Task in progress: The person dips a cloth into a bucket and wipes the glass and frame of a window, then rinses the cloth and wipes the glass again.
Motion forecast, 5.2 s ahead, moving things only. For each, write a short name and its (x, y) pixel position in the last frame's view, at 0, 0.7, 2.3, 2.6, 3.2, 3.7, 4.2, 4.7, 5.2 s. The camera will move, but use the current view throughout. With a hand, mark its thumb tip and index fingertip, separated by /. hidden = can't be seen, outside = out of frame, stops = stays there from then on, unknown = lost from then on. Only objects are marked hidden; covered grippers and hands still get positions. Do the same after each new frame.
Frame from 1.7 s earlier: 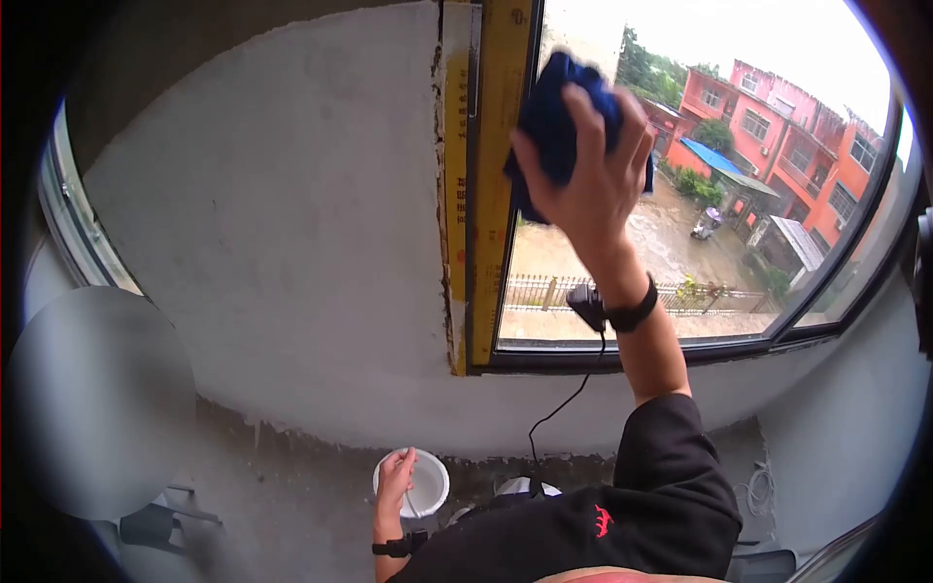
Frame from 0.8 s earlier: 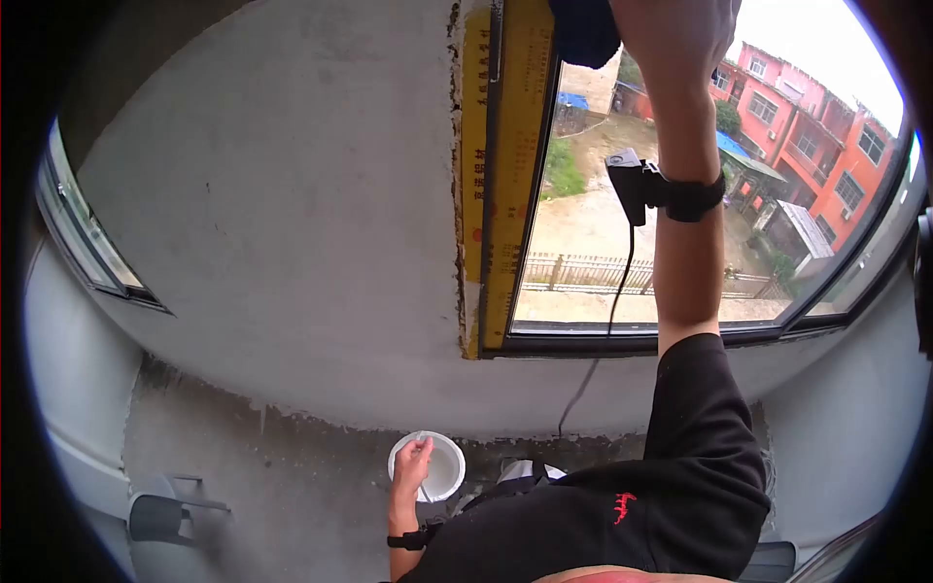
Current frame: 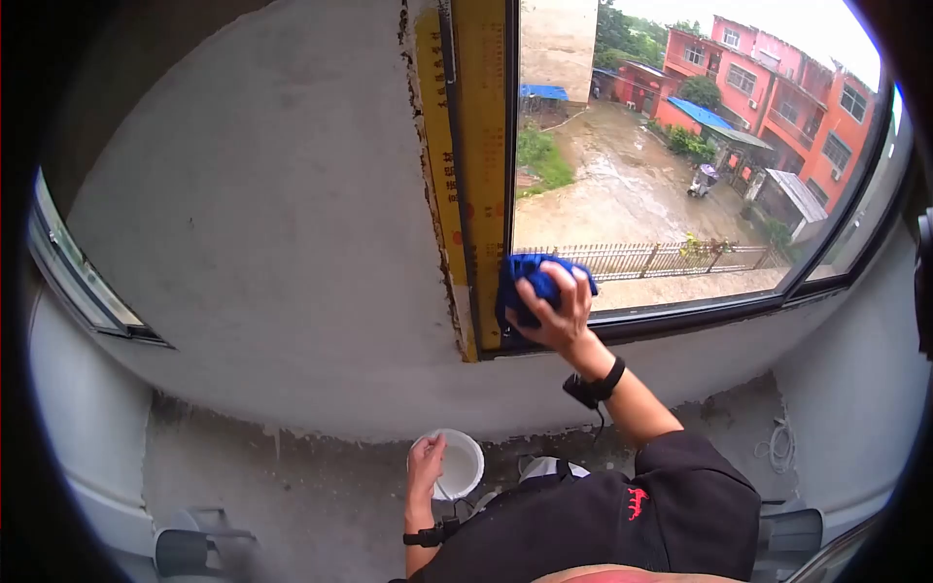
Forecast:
blue cloth: (542, 287) (530, 98) hidden hidden (529, 351) (699, 323) (782, 309) (779, 310) (713, 311)
white plastic bucket: (449, 465) (447, 470) hidden (440, 475) (444, 469) (474, 466) (496, 460) (501, 455) (473, 466)
right hand: (515, 302)/(519, 283) (509, 92)/(532, 48) unknown

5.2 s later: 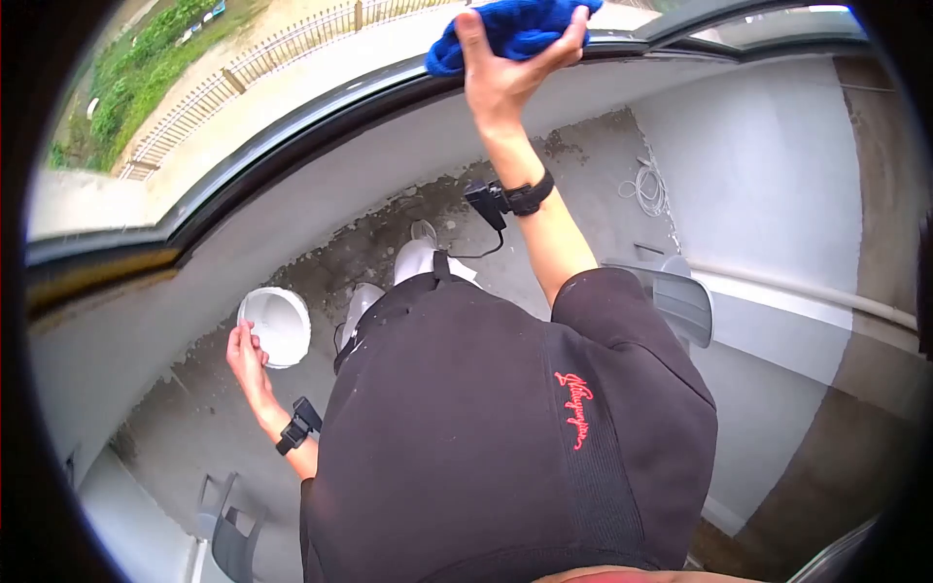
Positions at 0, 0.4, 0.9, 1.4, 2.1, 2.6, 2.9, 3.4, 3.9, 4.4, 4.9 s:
blue cloth: (513, 29) (218, 135) (226, 139) (623, 16) outside hidden hidden hidden hidden hidden hidden
white plastic bucket: (276, 326) (257, 343) (259, 327) (276, 304) (290, 311) (274, 323) (278, 331) (294, 313) (364, 269) (368, 267) (313, 306)
left hand: (241, 319)/(251, 325) (242, 323)/(252, 330) (237, 308)/(249, 317) (238, 288)/(246, 296) (262, 288)/(265, 295) (247, 303)/(254, 311) (252, 306)/(258, 315) (273, 281)/(276, 290) (347, 239)/(342, 250) (354, 236)/(350, 248) (303, 278)/(302, 283)
right hand: (446, 28)/(584, 15) (210, 167)/(179, 186) (238, 165)/(206, 197) (568, 17)/(657, 0) unknown

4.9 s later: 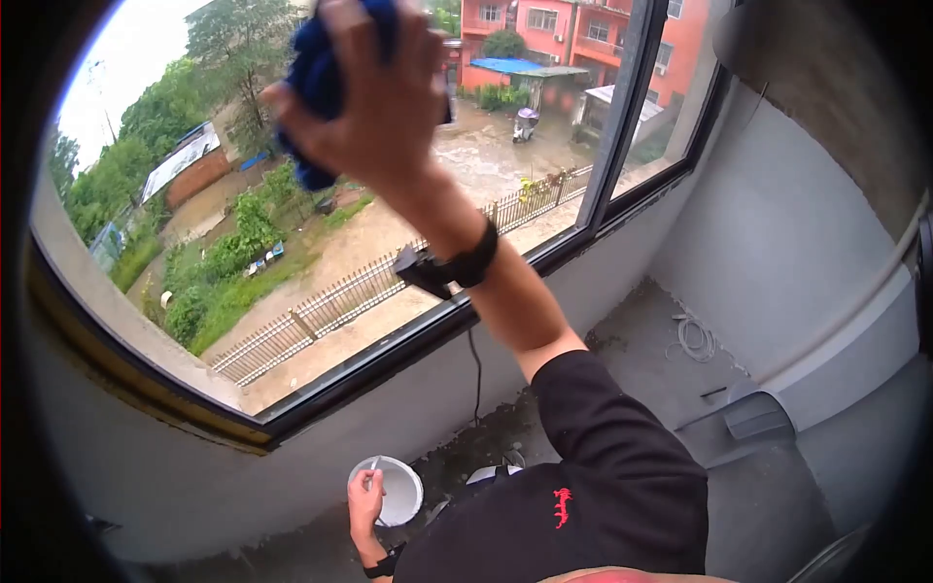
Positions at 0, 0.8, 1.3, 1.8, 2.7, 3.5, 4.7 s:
blue cloth: (343, 80) (207, 277) (574, 74) (611, 135) (232, 226) (320, 241) (563, 153)
white plastic bucket: (388, 491) (384, 499) (423, 447) (428, 443) (366, 490) (389, 482) (404, 468)
left hand: (379, 472)/(379, 477) (372, 477)/(372, 484) (406, 430)/(406, 437) (419, 424)/(416, 432) (357, 476)/(355, 480) (381, 466)/(378, 471) (401, 450)/(395, 450)
right hand: (287, 97)/(339, 15) (199, 324)/(171, 323) (545, 75)/(597, 46) (598, 130)/(628, 116) (217, 285)/(201, 279) (297, 282)/(284, 275) (542, 144)/(604, 144)

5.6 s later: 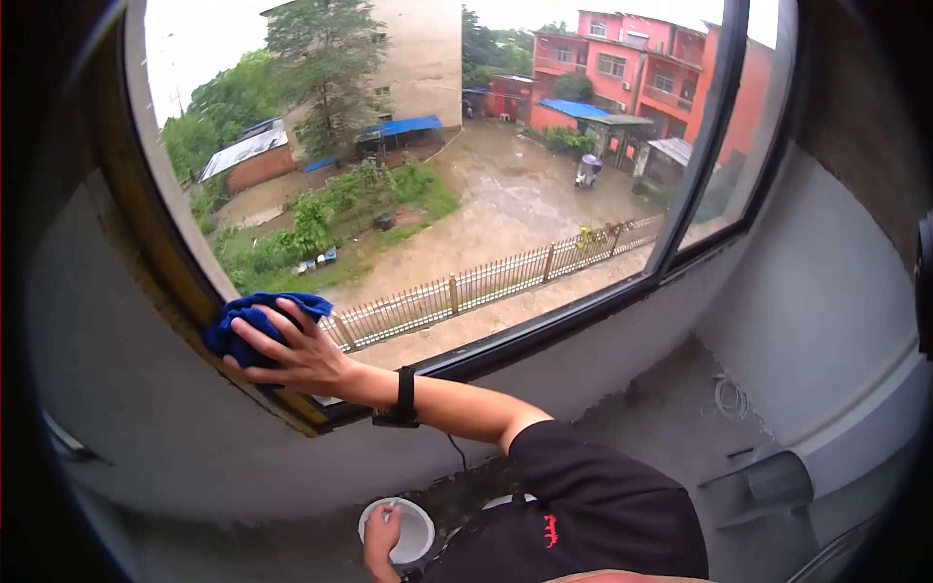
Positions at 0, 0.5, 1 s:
blue cloth: (262, 329) (512, 229) (685, 197)
white plastic bucket: (399, 531) (439, 491) (495, 461)
left hand: (398, 508)/(391, 509) (444, 473)/(434, 475) (496, 445)/(486, 447)
right hand: (265, 363)/(236, 362) (477, 269)/(499, 235) (676, 191)/(706, 186)

